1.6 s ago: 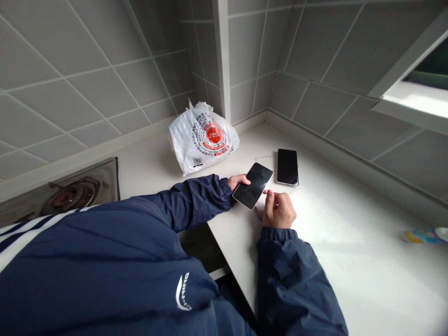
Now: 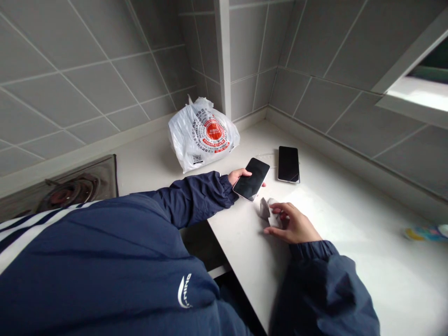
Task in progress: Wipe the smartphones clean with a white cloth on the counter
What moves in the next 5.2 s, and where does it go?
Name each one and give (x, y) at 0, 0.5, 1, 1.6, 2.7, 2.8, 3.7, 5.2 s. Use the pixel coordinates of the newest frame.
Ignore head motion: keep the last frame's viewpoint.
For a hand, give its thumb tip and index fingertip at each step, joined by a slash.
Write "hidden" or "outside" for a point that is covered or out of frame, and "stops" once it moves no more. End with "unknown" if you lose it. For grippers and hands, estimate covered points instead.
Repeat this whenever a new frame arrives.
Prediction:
black smartphone: (251, 178) (251, 178) (255, 189) (257, 187) (249, 178) (249, 177) hidden (253, 180)
white cloth: (268, 212) (279, 203) (279, 179) (262, 183) (253, 180) (253, 180) (265, 177) (254, 188)
left hand: (250, 174)/(264, 179) (250, 174)/(263, 178) (247, 169)/(270, 182) (251, 173)/(271, 180) (239, 161)/(257, 172) (237, 163)/(253, 176) unknown
right hand: (265, 228)/(270, 209) (283, 208)/(287, 211) (271, 189)/(270, 185) (245, 200)/(255, 180) (235, 193)/(240, 176) (234, 196)/(239, 179) (242, 192)/(249, 172) (238, 201)/(242, 184)

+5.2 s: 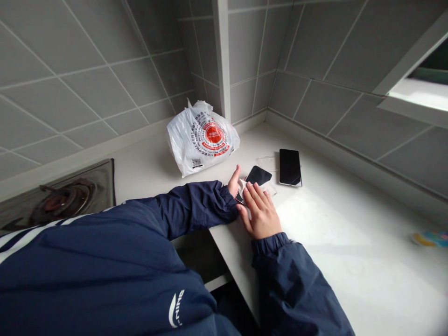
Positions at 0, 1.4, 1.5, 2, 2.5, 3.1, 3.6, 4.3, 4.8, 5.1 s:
white cloth: (256, 193) (265, 176) (261, 179) (256, 200) (257, 188) (265, 175) (272, 179) (254, 196) (254, 195) (256, 188)
right hand: (239, 207)/(244, 189) (249, 184)/(255, 170) (247, 189)/(253, 175) (232, 220)/(238, 199) (243, 200)/(242, 182) (251, 182)/(258, 168) (254, 186)/(266, 175) (229, 217)/(237, 194) (226, 214)/(237, 190) (238, 205)/(240, 185)

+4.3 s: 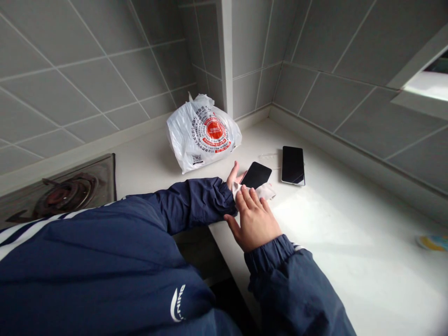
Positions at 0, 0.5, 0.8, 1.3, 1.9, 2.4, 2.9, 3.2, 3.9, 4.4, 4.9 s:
black smartphone: (253, 181) (255, 181) (256, 182) (256, 185) (255, 183) (254, 181) (253, 181) (253, 182) (257, 195) (261, 188) (254, 183)
white cloth: (255, 194) (254, 193) (257, 185) (266, 177) (263, 179) (257, 193) (251, 194) (252, 191) (277, 176) (263, 184) (255, 198)
left hand: (237, 163)/(261, 169) (237, 162)/(263, 169) (239, 165)/(252, 178) (243, 168)/(267, 170) (244, 167)/(266, 171) (239, 164)/(264, 169) (239, 164)/(265, 169) (241, 165)/(267, 169) (253, 171)/(273, 172) (248, 168)/(271, 173) (240, 166)/(267, 173)
right hand: (228, 214)/(237, 191) (225, 212)/(237, 187) (238, 202)/(241, 182) (251, 191)/(255, 171) (248, 193)/(252, 175) (236, 210)/(241, 189) (236, 213)/(248, 191) (223, 210)/(250, 186) (252, 186)/(274, 170) (236, 194)/(252, 176) (223, 214)/(237, 191)

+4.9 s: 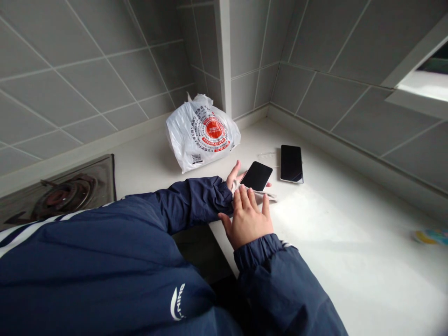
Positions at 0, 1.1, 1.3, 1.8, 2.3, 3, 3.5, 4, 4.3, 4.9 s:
black smartphone: (253, 181) (259, 189) (257, 192) (255, 196) (258, 185) (261, 186) (256, 194) (258, 188) (256, 184) (257, 184)
white cloth: (255, 196) (267, 182) (278, 180) (275, 181) (254, 194) (253, 188) (271, 179) (259, 187) (248, 197) (249, 197)
left hand: (240, 164)/(266, 172) (249, 167)/(273, 171) (252, 168)/(276, 173) (251, 170)/(275, 174) (241, 164)/(268, 174) (240, 166)/(268, 176) (245, 168)/(264, 174) (244, 167)/(272, 177) (242, 166)/(269, 178) (242, 166)/(269, 179)
right hand: (223, 212)/(237, 190) (241, 194)/(267, 180) (250, 189)/(276, 177) (249, 188)/(269, 174) (227, 203)/(241, 187) (224, 200)/(245, 181) (249, 186)/(269, 173) (235, 195)/(258, 183) (222, 211)/(240, 191) (220, 217)/(237, 190)

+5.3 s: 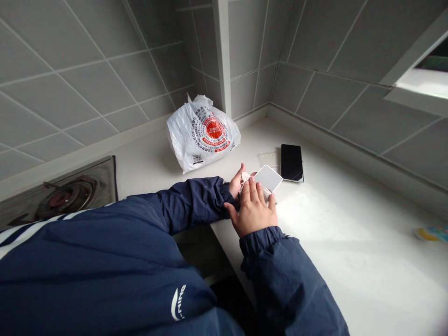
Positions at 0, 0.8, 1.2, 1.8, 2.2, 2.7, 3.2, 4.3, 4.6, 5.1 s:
black smartphone: (261, 186) (255, 193) (258, 184) (255, 192) (255, 190) (259, 187) (257, 194) (257, 184) stops
white cloth: (255, 188) (269, 176) (263, 185) (269, 177) (267, 179) (259, 185) (268, 181) (258, 188) (250, 190) (252, 189)
left hand: (243, 167)/(264, 176) (247, 168)/(270, 173) (244, 164)/(262, 179) (248, 167)/(276, 174) (248, 166)/(277, 173) (245, 166)/(273, 181) (248, 170)/(274, 176) (242, 163)/(266, 173) (238, 163)/(267, 174) (239, 163)/(271, 175)
right hand: (228, 202)/(246, 181) (248, 189)/(264, 174) (239, 196)/(245, 182) (251, 187)/(269, 172) (246, 189)/(260, 174) (228, 200)/(244, 182) (246, 189)/(259, 173) (235, 201)/(246, 184) (227, 211)/(234, 188) (223, 208)/(237, 185)

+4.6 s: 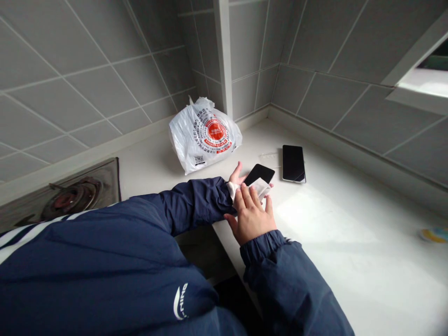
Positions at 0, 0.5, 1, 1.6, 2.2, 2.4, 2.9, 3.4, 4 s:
black smartphone: (255, 184) (258, 182) (261, 188) (258, 196) (260, 187) (261, 185) (259, 190) (256, 197) (258, 185)
white cloth: (252, 191) (253, 190) (266, 182) (272, 179) (263, 185) (259, 190) (267, 183) (273, 180) (262, 183)
left hand: (240, 164)/(268, 175) (241, 164)/(273, 176) (247, 167)/(277, 177) (249, 169)/(274, 172) (244, 166)/(267, 173) (243, 165)/(271, 172) (248, 168)/(279, 182) (249, 170)/(278, 178) (245, 166)/(275, 177)
right hand: (229, 212)/(236, 189) (225, 209)/(238, 186) (237, 195)/(254, 177) (253, 188)/(271, 171) (233, 200)/(248, 182) (229, 207)/(243, 186) (238, 197)/(251, 180) (255, 188)/(273, 172) (247, 194)/(264, 180)

